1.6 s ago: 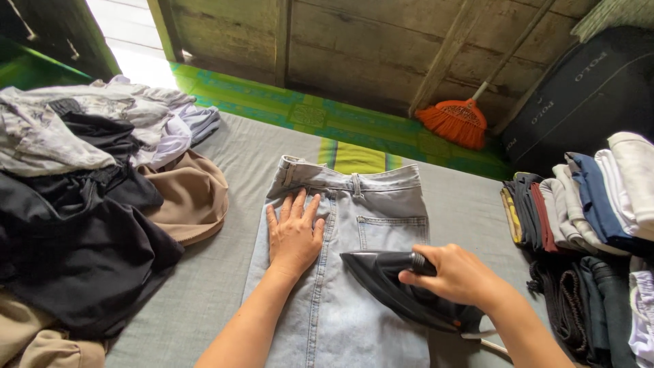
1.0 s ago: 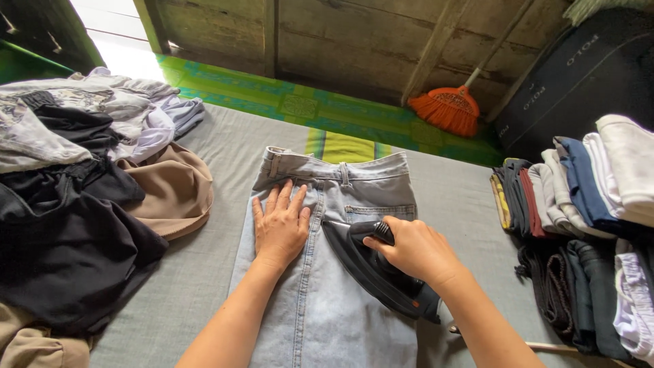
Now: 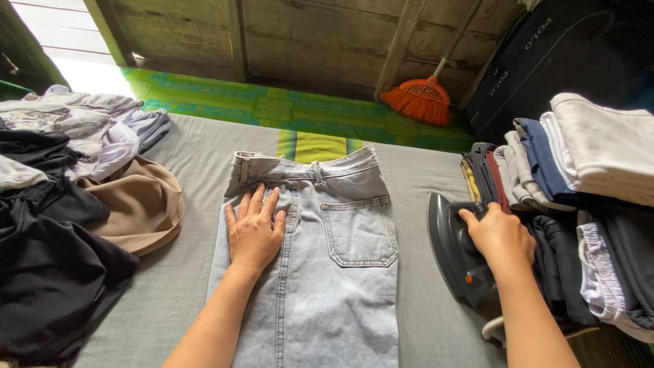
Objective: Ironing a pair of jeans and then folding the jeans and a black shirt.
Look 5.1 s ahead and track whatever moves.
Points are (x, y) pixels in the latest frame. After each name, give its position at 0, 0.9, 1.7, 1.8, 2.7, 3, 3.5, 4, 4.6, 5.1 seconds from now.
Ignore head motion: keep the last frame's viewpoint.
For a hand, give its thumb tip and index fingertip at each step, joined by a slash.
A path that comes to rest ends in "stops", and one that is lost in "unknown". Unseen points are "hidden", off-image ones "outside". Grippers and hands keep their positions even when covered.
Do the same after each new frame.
black clothes iron: (465, 250) (464, 227) stops
light blue jeans: (307, 261) (307, 261) (307, 301) (311, 284) (307, 258) (309, 271) (307, 269) (305, 265) (300, 249) (300, 252)
left hand: (283, 214)/(275, 188) (260, 316)/(266, 278) outside (233, 351)/(237, 332) (237, 295)/(248, 290) (245, 322)/(251, 321) (248, 242)/(247, 226) (255, 242)/(241, 260) (236, 219)/(232, 198) (247, 237)/(238, 205)
right hand: (462, 211)/(490, 213) outside/(385, 330) outside (384, 335)/(379, 329) (377, 297)/(368, 291) (393, 309)/(382, 301) (361, 250)/(375, 244) (365, 246)/(372, 248) (357, 200)/(363, 200) (361, 201)/(367, 202)

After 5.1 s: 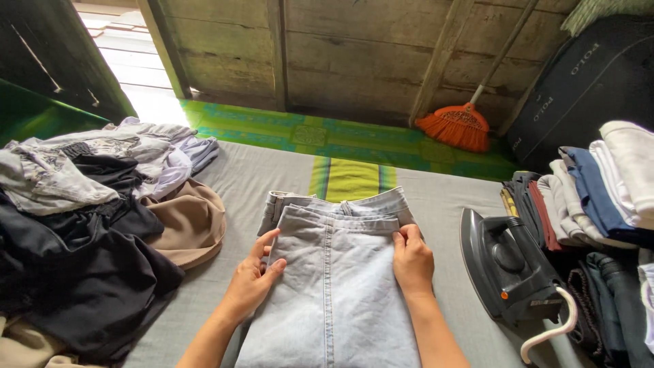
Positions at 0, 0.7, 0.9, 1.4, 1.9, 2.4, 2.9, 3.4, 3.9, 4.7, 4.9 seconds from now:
light blue jeans: (333, 282) (343, 297) (341, 297) (341, 296) (339, 283) (339, 265) (340, 273) (339, 291) (340, 295) (340, 290) (341, 290)
left hand: (283, 265)/(276, 233) (265, 367)/(256, 318) (266, 360)/(256, 314) (340, 334)/(350, 298) (333, 242)/(333, 215) (322, 205)/(312, 185) (301, 199)/(298, 178) (266, 291)/(266, 259) (349, 352)/(347, 313) (243, 322)/(263, 277) (253, 336)/(268, 272)
right hand: (397, 233)/(402, 233) outside/(446, 339) outside/(441, 354) (339, 334)/(345, 297) (347, 256)/(356, 226) (357, 206)/(376, 184) (362, 205)/(379, 184) (378, 288)/(387, 256) (375, 363)/(381, 320) (441, 341)/(426, 291) (426, 350)/(423, 286)

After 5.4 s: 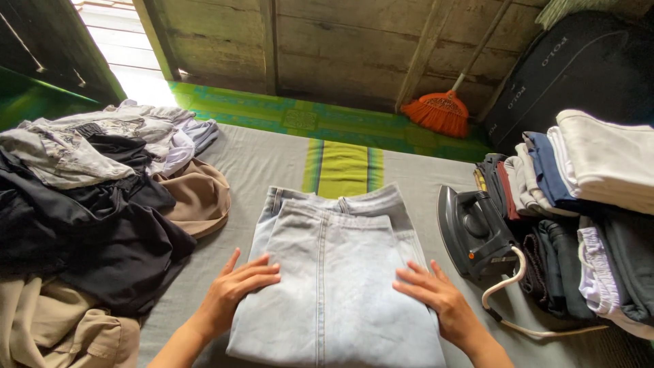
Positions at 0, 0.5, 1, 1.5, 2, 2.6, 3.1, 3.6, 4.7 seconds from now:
light blue jeans: (335, 278) (344, 260) (346, 257) (340, 258) stops
left hand: (256, 292)/(277, 277) (278, 249)/(272, 259) (315, 256)/(306, 226) (351, 265)/(349, 236) (328, 230)/(329, 207) (212, 224)/(227, 224) (273, 255)/(264, 261) (339, 273)/(337, 247) (341, 228)/(330, 201)
right hand: (424, 295)/(397, 283) (410, 266)/(400, 282) (406, 262)/(399, 280) (367, 273)/(377, 244) (343, 243)/(350, 216) (348, 229)/(357, 208) stops

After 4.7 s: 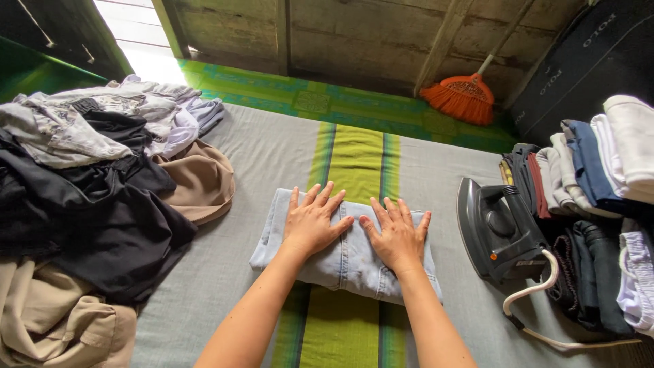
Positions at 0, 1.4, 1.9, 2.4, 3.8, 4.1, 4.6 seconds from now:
light blue jeans: (347, 247) (354, 247) (355, 266) (386, 294) outside outside outside
left hand: (352, 221)/(341, 191) (304, 232)/(275, 196) (299, 251)/(298, 256) (314, 286)/(316, 284) outside outside outside
right hand: (363, 220)/(375, 199) (404, 234)/(434, 209) (423, 267)/(424, 267) (516, 332)/(464, 294) outside outside outside

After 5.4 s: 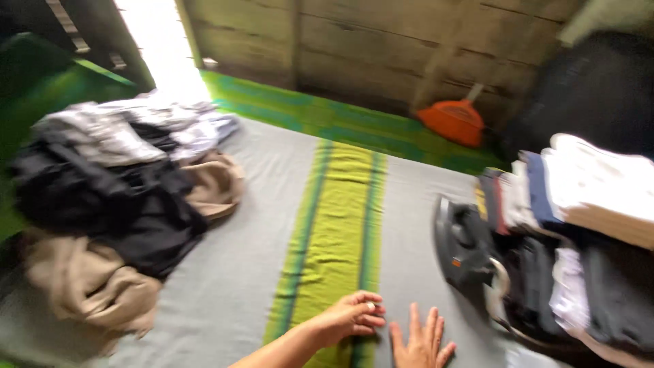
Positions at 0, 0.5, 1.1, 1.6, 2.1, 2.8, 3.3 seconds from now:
black shirt: (148, 225) (148, 225) (138, 222) (224, 258) (335, 250) (360, 271) (363, 271)
black pants with elastic waistband: (77, 189) (77, 189) (77, 189) (109, 220) (225, 232) (248, 238) (263, 257)
left hand: (374, 310)/(381, 304) (198, 248)/(194, 234) (142, 232)/(137, 223) (273, 283)/(275, 273) (270, 278)/(275, 271) (299, 294)/(298, 291) (332, 346)/(339, 336)
right hand: (392, 325)/(417, 304) (281, 272)/(284, 247) (240, 260)/(245, 235) (259, 241)/(253, 229) (383, 243)/(384, 242) (407, 276)/(416, 268) (329, 300)/(328, 282)

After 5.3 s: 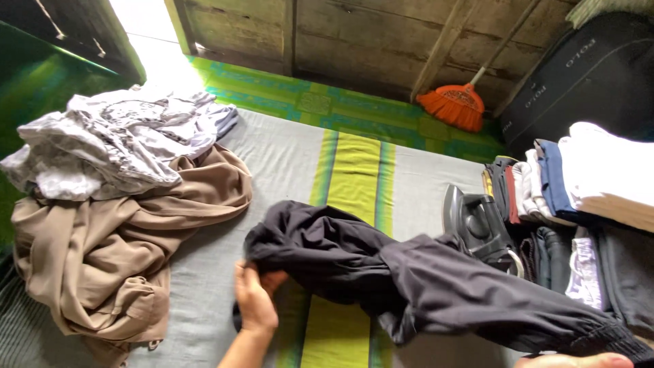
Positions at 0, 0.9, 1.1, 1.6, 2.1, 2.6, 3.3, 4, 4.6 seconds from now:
black shirt: (317, 256) (322, 259) (321, 260) (355, 255) (340, 259) (339, 258) (372, 271) (352, 252) (353, 255)
black pants with elastic waistband: (496, 298) (444, 291) (432, 286) (262, 267) (125, 192) stops
left hand: (252, 265)/(258, 259) (331, 296)/(320, 258) (351, 326)/(332, 259) (255, 263)/(263, 249) (248, 252)/(239, 237) (263, 257)/(264, 245) (265, 211)/(298, 207) (338, 319)/(329, 315) (357, 319)/(349, 306)
right hand: (523, 345)/(528, 346) (434, 296)/(445, 266) (434, 296)/(451, 273) (333, 298)/(340, 260) (352, 286)/(364, 259) (410, 281)/(407, 266) (554, 279)/(540, 244) (413, 304)/(413, 293) (438, 282)/(438, 277)

